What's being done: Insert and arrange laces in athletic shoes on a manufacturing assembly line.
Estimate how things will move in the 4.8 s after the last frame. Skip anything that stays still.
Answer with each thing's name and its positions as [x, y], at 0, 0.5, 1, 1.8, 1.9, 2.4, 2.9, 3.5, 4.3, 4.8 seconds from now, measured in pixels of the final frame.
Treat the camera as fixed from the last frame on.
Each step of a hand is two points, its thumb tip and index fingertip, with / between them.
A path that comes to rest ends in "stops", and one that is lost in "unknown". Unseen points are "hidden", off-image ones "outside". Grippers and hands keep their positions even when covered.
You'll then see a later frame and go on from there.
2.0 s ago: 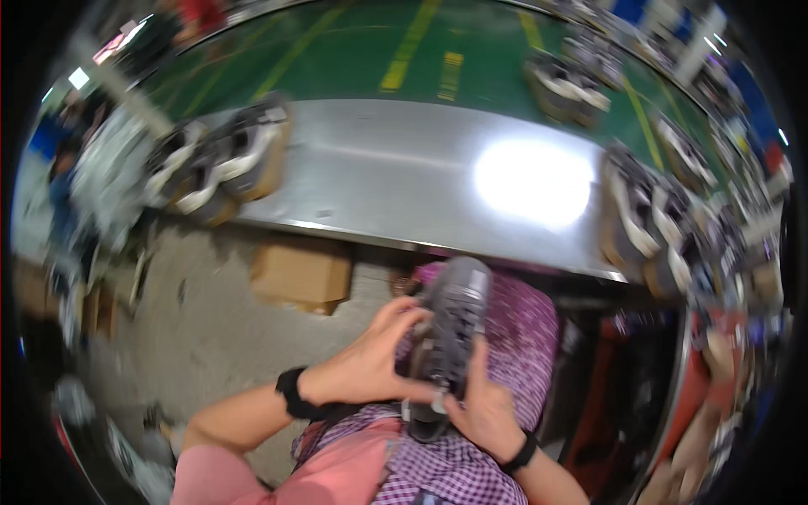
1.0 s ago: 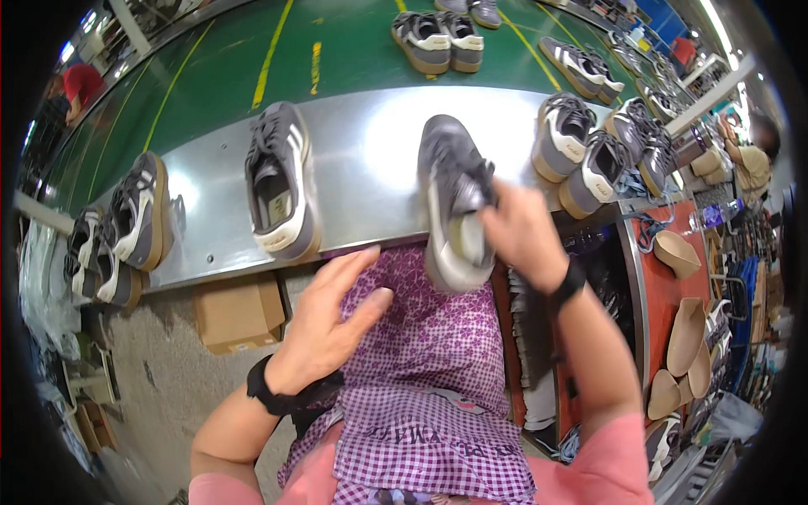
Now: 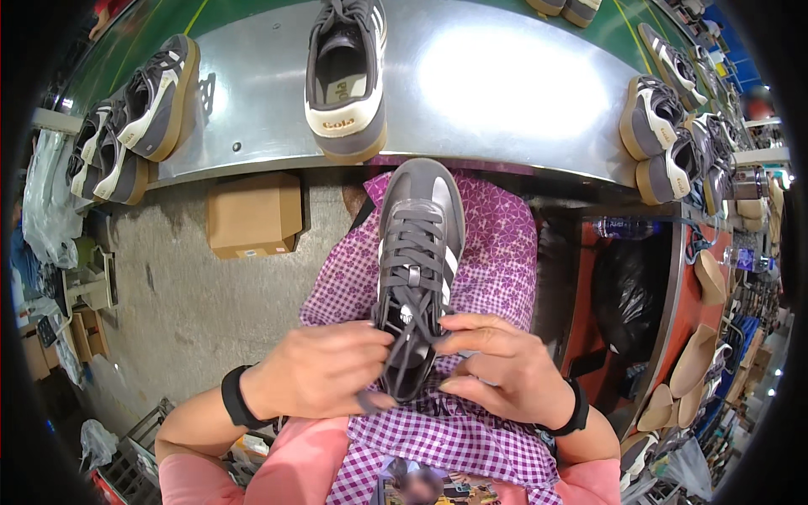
left hand: [377, 381]/[380, 359] [382, 272]/[366, 260] [396, 287]/[377, 273] [367, 364]/[361, 346] [340, 364]/[341, 345] [374, 381]/[354, 368] [323, 409]/[323, 399] [373, 345]/[370, 316] [386, 341]/[374, 312] [409, 351]/[412, 297]
right hand: [441, 370]/[449, 341] [434, 269]/[451, 260] [434, 289]/[455, 282] [483, 306]/[475, 301] [497, 300]/[482, 301] [464, 366]/[469, 350] [534, 386]/[512, 380] [477, 354]/[470, 343] [440, 370]/[449, 353] [667, 416]/[658, 418]

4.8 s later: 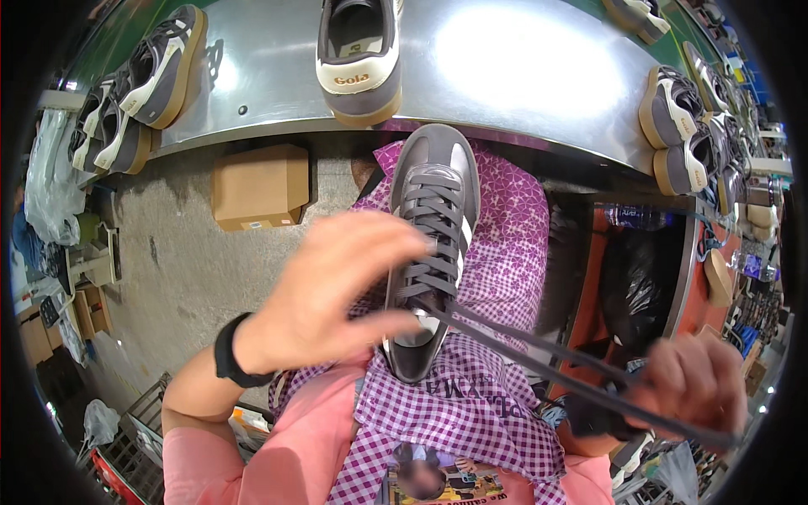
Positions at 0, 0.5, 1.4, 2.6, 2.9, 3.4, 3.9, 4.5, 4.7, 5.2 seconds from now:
grey sneaker with white stripes: [429, 247] [496, 227] [418, 222] outside outside outside outside outside outside hidden
grey sneaker with white stripes: [669, 107] [669, 107] [669, 107] [669, 107] [646, 89] [424, 54] [445, 139] [437, 230] [427, 247] [429, 243]
grey sneaker with white stripes: [684, 160] [684, 160] [684, 160] [684, 160] [685, 151] [598, 74] [595, 83] stops
left hand: [414, 323]/[418, 265] [454, 465]/[458, 428] [350, 217]/[372, 188] [614, 99]/[646, 71] [595, 112]/[608, 82] [338, 41]/[334, 33] [389, 170]/[371, 117] [371, 287]/[358, 217] [347, 229]/[336, 163] [378, 283]/[371, 265]
right hand: [678, 405]/[667, 408] [444, 323]/[413, 303] [408, 282]/[431, 218] [644, 150]/[673, 160] [645, 144]/[666, 158] [548, 119]/[581, 109] [408, 202]/[461, 136] [395, 285]/[438, 210] [421, 233]/[450, 180] [469, 299]/[473, 286]

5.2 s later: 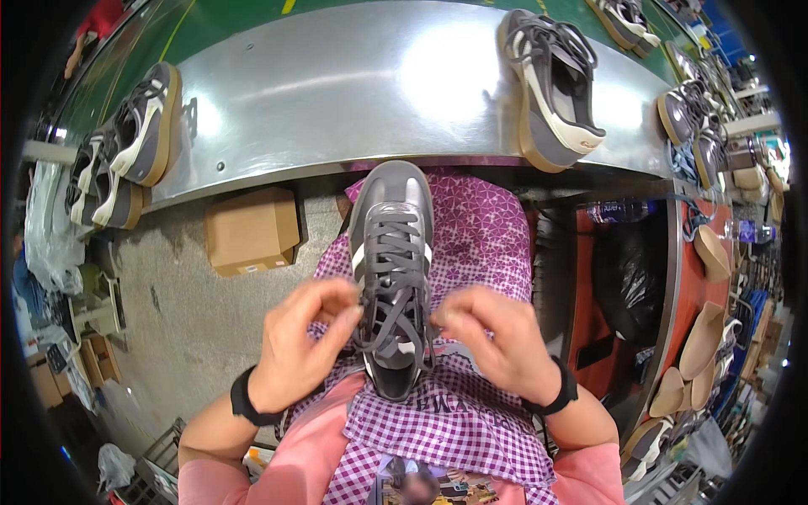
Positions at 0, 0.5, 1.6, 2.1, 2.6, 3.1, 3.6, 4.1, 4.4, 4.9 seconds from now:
left hand: [357, 317]/[350, 302] [363, 298]/[362, 269] [369, 301]/[372, 274] [364, 300]/[361, 286] [347, 300]/[359, 285] [365, 361]/[355, 347] [347, 334]/[347, 303] [393, 366]/[379, 350] [339, 422]/[334, 419] [382, 376]/[359, 369]
right hand: [442, 326]/[446, 313] [426, 271]/[423, 256] [415, 293]/[431, 285] [422, 306]/[441, 289] [412, 333]/[422, 319] [476, 313]/[478, 298] [435, 346]/[432, 326] [458, 384]/[456, 389] [458, 297]/[454, 272] [426, 339]/[421, 313]

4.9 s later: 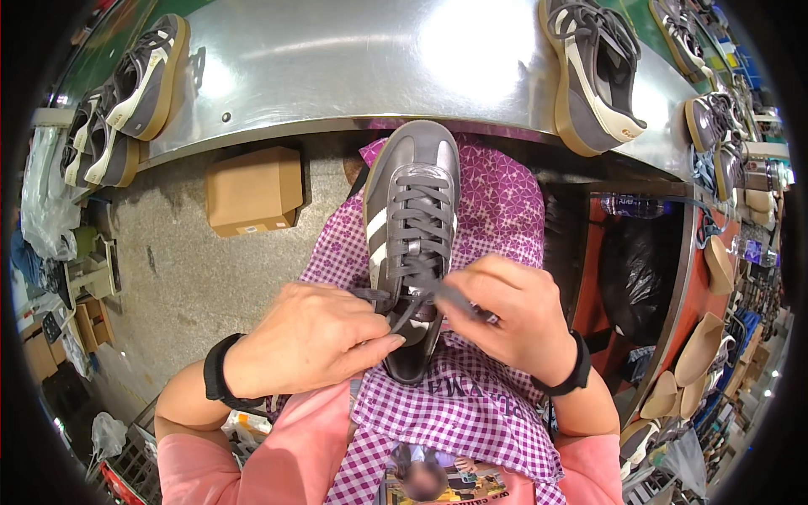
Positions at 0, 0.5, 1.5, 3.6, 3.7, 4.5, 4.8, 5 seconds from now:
grey sneaker with white stripes: [410, 249] [411, 248] [408, 252] [439, 212] [444, 216] [273, 52] [335, 44] [335, 44]
grey sneaker with white stripes: [592, 73] [592, 73] [592, 73] [592, 73] [592, 73] [530, 49] [530, 71] [443, 122]
left hand: [395, 354]/[370, 346] [322, 312]/[305, 301] [371, 315]/[373, 295] [344, 283]/[336, 281] [323, 277]/[310, 277] [251, 45]/[252, 29] [247, 57]/[234, 29] [396, 203]/[371, 126]
right hand: [446, 316]/[445, 289] [472, 323]/[476, 316] [477, 484]/[452, 477] [391, 273]/[407, 231] [395, 277]/[418, 223] [565, 62]/[578, 52] [550, 84]/[556, 61] [458, 176]/[504, 116]

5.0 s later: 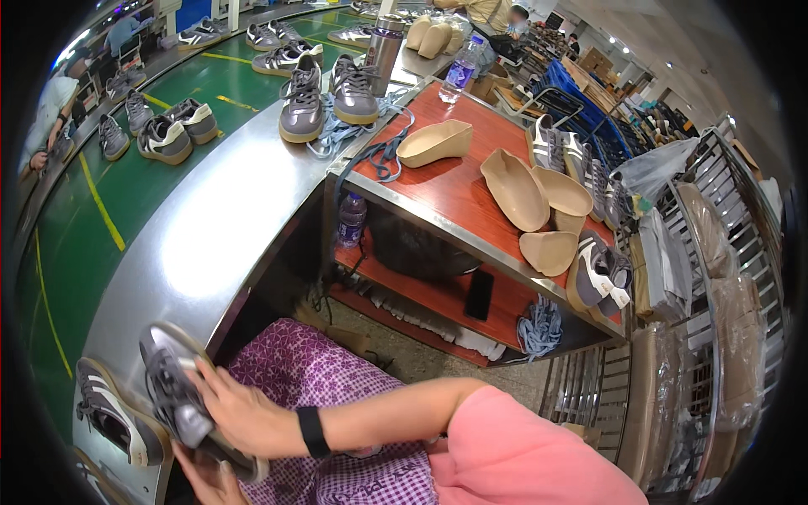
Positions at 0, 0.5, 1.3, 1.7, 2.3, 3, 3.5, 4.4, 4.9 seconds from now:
grey sneaker with white stripes: [189, 398] [259, 453] [245, 461] stops
left hand: [216, 463]/[174, 441] [301, 493]/[249, 472] [295, 490]/[282, 478] [279, 504]/[261, 502] [262, 486]/[241, 487] [262, 484]/[246, 476] [264, 500]/[246, 489] [283, 500]/[265, 497] outside
right hand: [223, 413]/[193, 364] [303, 477]/[259, 436] [274, 461]/[268, 455] [250, 451]/[253, 437] [261, 457]/[265, 441] [263, 465]/[267, 454] [262, 459]/[272, 446] [262, 455]/[272, 446] [274, 470]/[273, 467]

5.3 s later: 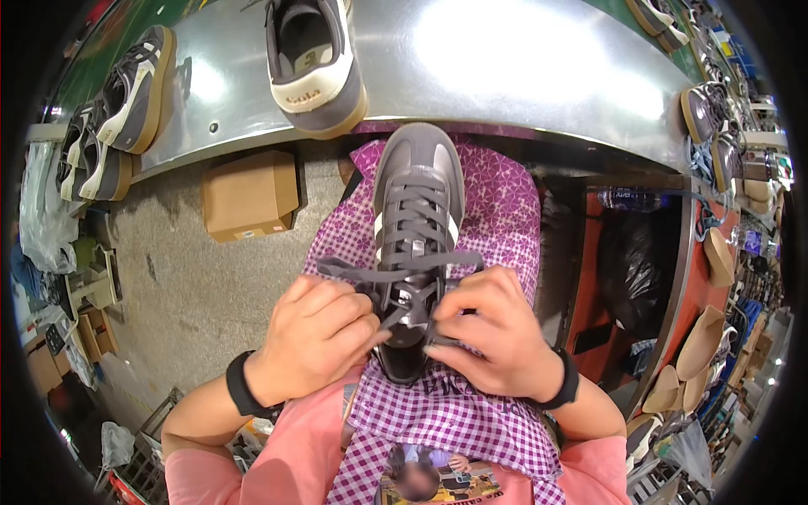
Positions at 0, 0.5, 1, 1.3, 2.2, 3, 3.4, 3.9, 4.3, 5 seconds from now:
grey sneaker with white stripes: [314, 63] [314, 63] [314, 63] [314, 63] [314, 63] [314, 63] [314, 63] [314, 63] [309, 61] outside
grey sneaker with white stripes: [414, 250] [413, 258] [411, 254] [414, 249] [414, 251] [421, 249] [417, 237] [467, 110] [407, 63] outside
left hand: [378, 342]/[369, 323] [345, 400]/[348, 381] [392, 348]/[373, 303] [406, 355]/[396, 334] [397, 328]/[401, 275] [366, 318]/[366, 286] [400, 375]/[396, 363] [345, 196]/[382, 102] [366, 216]/[376, 135] [208, 60]/[182, 28]
right hand: [434, 350]/[440, 321] [503, 356]/[487, 357] [515, 300]/[487, 318] [494, 303]/[485, 290] [687, 393]/[680, 409] [439, 397]/[445, 373] [420, 333]/[457, 244] [474, 177]/[519, 106] [506, 54]/[519, 30] [513, 65]/[515, 50]

